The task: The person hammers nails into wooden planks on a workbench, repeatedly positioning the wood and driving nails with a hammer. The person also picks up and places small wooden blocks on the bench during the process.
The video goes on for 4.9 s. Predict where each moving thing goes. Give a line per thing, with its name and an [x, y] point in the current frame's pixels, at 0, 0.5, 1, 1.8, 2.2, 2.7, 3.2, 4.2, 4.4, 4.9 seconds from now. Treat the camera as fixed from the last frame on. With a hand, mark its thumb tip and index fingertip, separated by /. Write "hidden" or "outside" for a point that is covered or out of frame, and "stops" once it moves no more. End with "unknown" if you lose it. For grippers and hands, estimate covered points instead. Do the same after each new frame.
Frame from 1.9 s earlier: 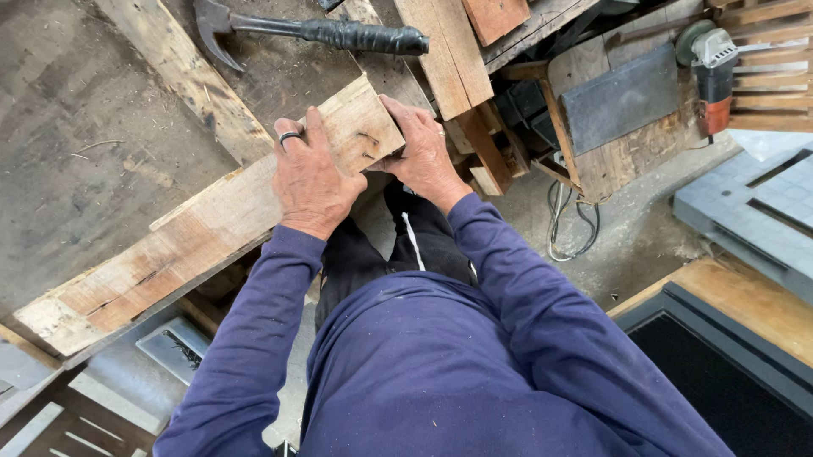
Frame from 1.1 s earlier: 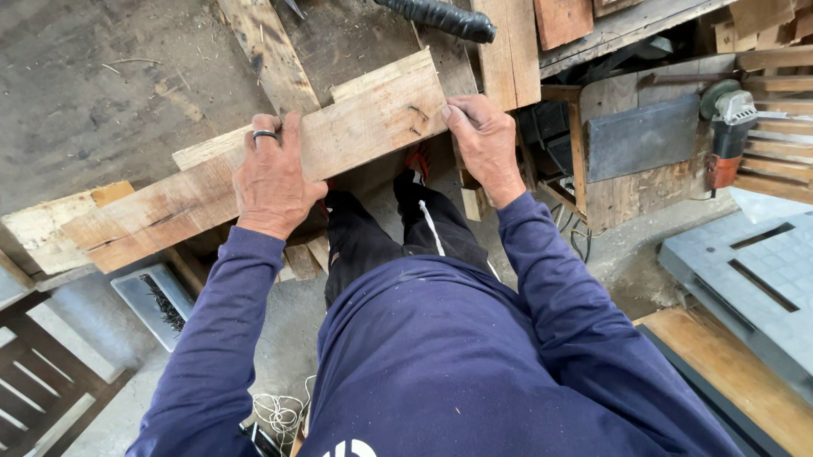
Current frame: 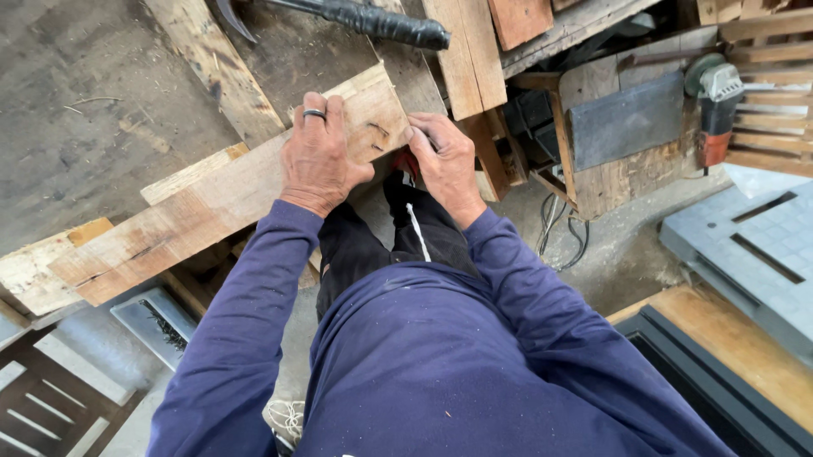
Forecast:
claw hammer with black grip: [337, 11] [337, 11] [337, 11] outside outside [419, 236] [367, 242] [439, 235] [411, 214] [444, 230]
handful of nails: hidden hidden [336, 165] [340, 130] [343, 110] [347, 105] [344, 95] [381, 121] [386, 124] [389, 123]
left hand: [364, 169]/[337, 100] [376, 156]/[326, 74] [317, 158]/[318, 144] [344, 142]/[343, 130] [350, 114]/[346, 108] [362, 109]/[356, 101] [359, 102]/[352, 94] [393, 121]/[397, 112] [396, 125]/[400, 115] [394, 127]/[403, 115]
right hand: [410, 130]/[409, 120] [436, 107]/[422, 104] [377, 188]/[374, 184] [346, 52]/outside [371, 34]/[402, 13] [373, 256]/[371, 264] [322, 256]/[321, 265] [410, 279]/[408, 274] [405, 262]/[408, 267] [431, 277]/[429, 273]

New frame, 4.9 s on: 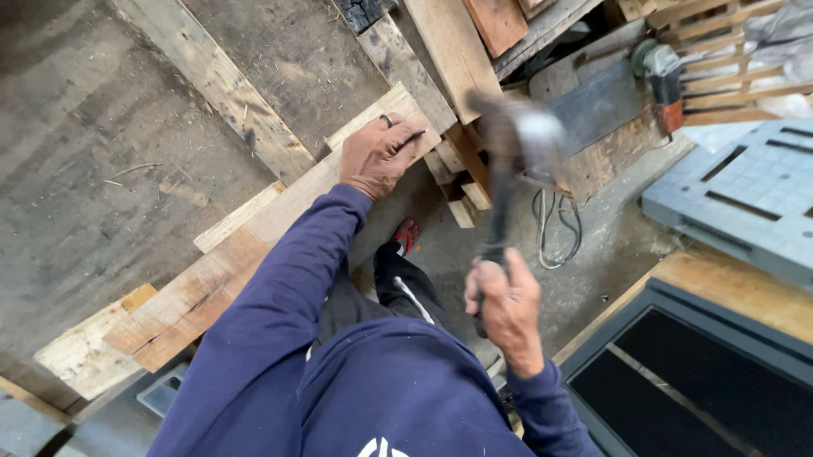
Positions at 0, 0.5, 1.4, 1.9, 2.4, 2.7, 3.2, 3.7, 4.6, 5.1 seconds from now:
claw hammer with black grip: [500, 203] [519, 189] [465, 202] [450, 205] [500, 206] [438, 209] [427, 203] [422, 213] [466, 220] [614, 364]
handful of nails: [409, 137] [363, 107] [350, 108] hidden hidden hidden [340, 150] [349, 140] hidden hidden
left hand: [414, 139]/[421, 127] [369, 119]/[367, 98] [357, 107]/[353, 97] [354, 107]/[353, 96] [345, 93]/[345, 83] [342, 92]/[345, 82] [344, 147]/[347, 135] [354, 149]/[351, 140] [324, 120]/[307, 116] [323, 122]/[309, 116]
right hand: [487, 259]/[481, 259] [507, 245]/[500, 256] [463, 228]/[462, 240] [450, 237]/[453, 250] [475, 254]/[470, 253] [442, 247]/[442, 253] [425, 242]/[426, 255] [425, 256]/[425, 265] [443, 272]/[445, 265] [502, 299]/[488, 288]

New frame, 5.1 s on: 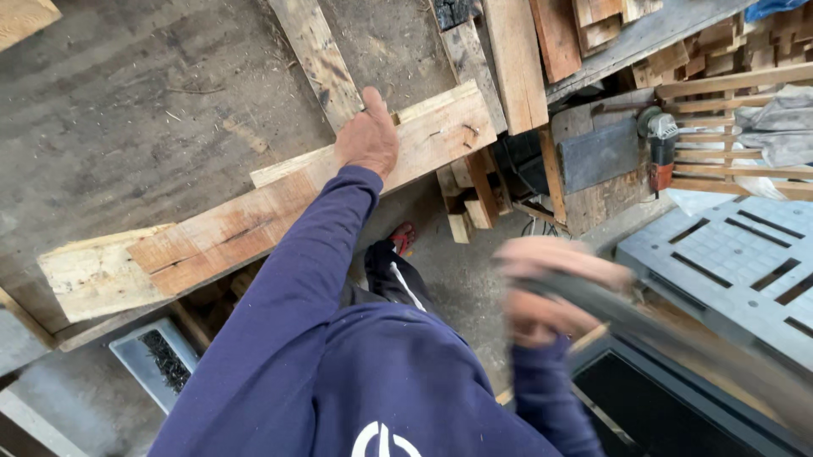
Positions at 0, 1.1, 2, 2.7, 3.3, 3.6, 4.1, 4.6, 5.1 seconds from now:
claw hammer with black grip: [661, 336] [476, 206] [495, 28] [497, 47] stops
long wooden plank: [311, 190] [311, 190] [311, 190] [311, 190] [337, 178] [341, 176] [330, 184] [326, 189] [317, 195]
pale wooden block: [95, 273] [95, 273] [95, 273] [95, 273] [141, 253] [136, 254] [168, 225] [164, 234] [179, 225]
left hand: [385, 102]/[370, 95] [387, 112]/[374, 103] [370, 110]/[364, 91] [158, 297]/[123, 308] [150, 264]/[142, 243] [170, 266]/[141, 239] [208, 279]/[167, 218] [194, 285]/[156, 224] [212, 279]/[152, 222]
right hand: [555, 277]/[539, 268] [469, 245]/[463, 244] [519, 77]/[529, 56] [322, 276]/[312, 270] [266, 236]/[271, 246] [282, 253]/[292, 239] [325, 236]/[328, 217] [285, 244]/[272, 200] [263, 248]/[223, 201]

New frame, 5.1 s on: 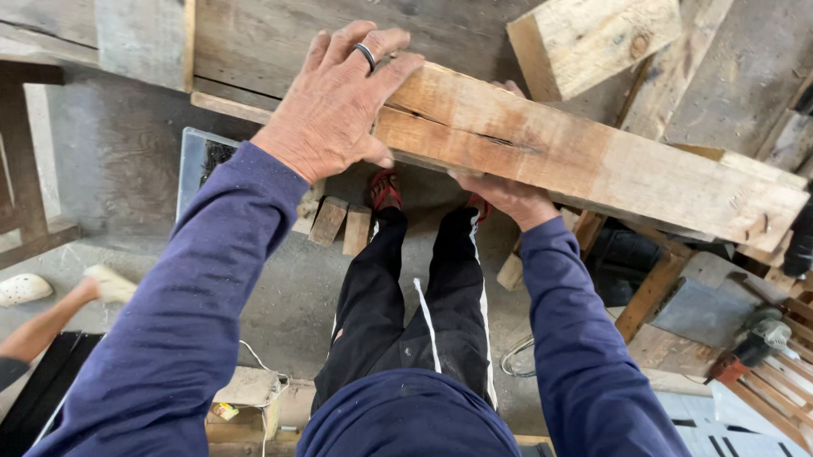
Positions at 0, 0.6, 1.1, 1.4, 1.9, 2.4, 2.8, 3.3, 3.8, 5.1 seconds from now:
long wooden plank: [584, 160] [585, 156] [575, 157] [572, 146] [578, 143] [523, 107] stops
pale wooden block: [451, 74] [449, 67] [449, 69] [451, 65] [448, 61] [435, 106] stops
handful of nails: hidden hidden hidden hidden [365, 118] [399, 290] [245, 286] [197, 229] [185, 223] [198, 216]
left hand: [385, 152]/[405, 47] [394, 116]/[381, 92] [388, 110]/[370, 87] [384, 113]/[357, 90] [389, 107]/[373, 88] [406, 281]/[402, 265] [246, 276]/[243, 263] [180, 212]/[182, 205] [144, 200]/[165, 192] [183, 203]/[198, 195]
right hand: [432, 160]/[463, 87] [442, 151]/[461, 86] [438, 147]/[455, 96] [439, 146]/[441, 128] [452, 143]/[444, 125] [429, 269]/[426, 248] [200, 276]/[193, 267] [144, 235]/[131, 218] [166, 227]/[156, 217] [140, 194]/[141, 193]

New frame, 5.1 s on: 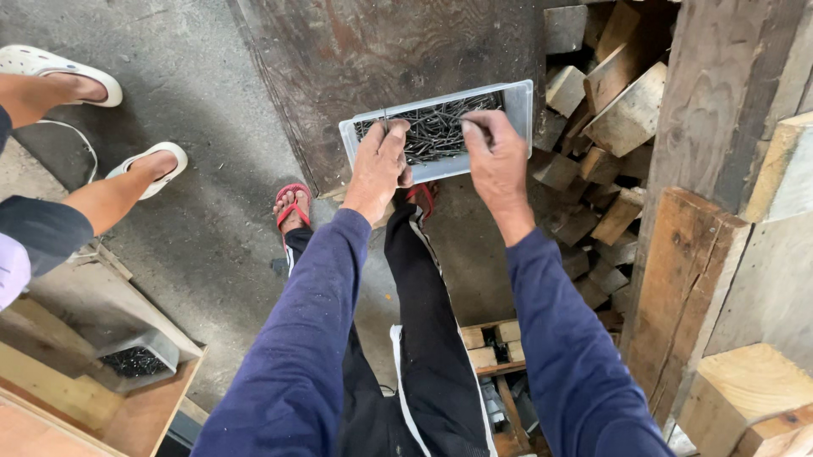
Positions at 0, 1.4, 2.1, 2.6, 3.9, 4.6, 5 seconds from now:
claw hammer with black grip: outside outside outside outside outside outside [651, 435]
handful of nails: [394, 132] [418, 152] [385, 209] [410, 230] outside outside [758, 379]
left hand: [406, 106]/[422, 117] [421, 140]/[433, 139] [383, 169]/[398, 183] [417, 182]/[428, 188] outside outside [767, 384]/[766, 376]
right hand: [440, 81]/[439, 78] [414, 122]/[411, 99] [454, 84]/[462, 84] [452, 117]/[452, 107] outside outside outside

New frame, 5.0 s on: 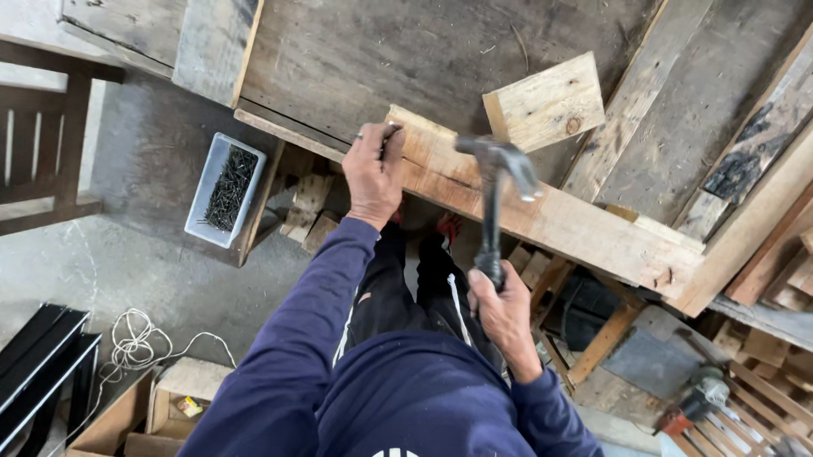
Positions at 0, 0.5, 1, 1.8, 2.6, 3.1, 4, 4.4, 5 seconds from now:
claw hammer with black grip: [490, 216] [478, 212] [480, 197] [471, 223] [476, 224] [509, 222] [463, 197] [771, 352] [485, 220]
handful of nails: [387, 137] [407, 140] [414, 137] hidden hidden hidden hidden hidden hidden
left hand: [399, 133]/[394, 130] [415, 137]/[414, 131] [422, 134]/[420, 128] [398, 144]/[383, 123] [395, 140]/[380, 114] [364, 98]/[357, 101] [361, 106]/[350, 110] [364, 113]/[353, 101] [356, 79]/[354, 86]
right hand: [476, 272]/[479, 271] [465, 265]/[471, 265] [471, 252]/[476, 255] [460, 266]/[464, 276] [463, 266]/[469, 272] [503, 279]/[502, 277] [491, 233]/[500, 222] [634, 340]/[620, 264] [477, 261]/[482, 266]

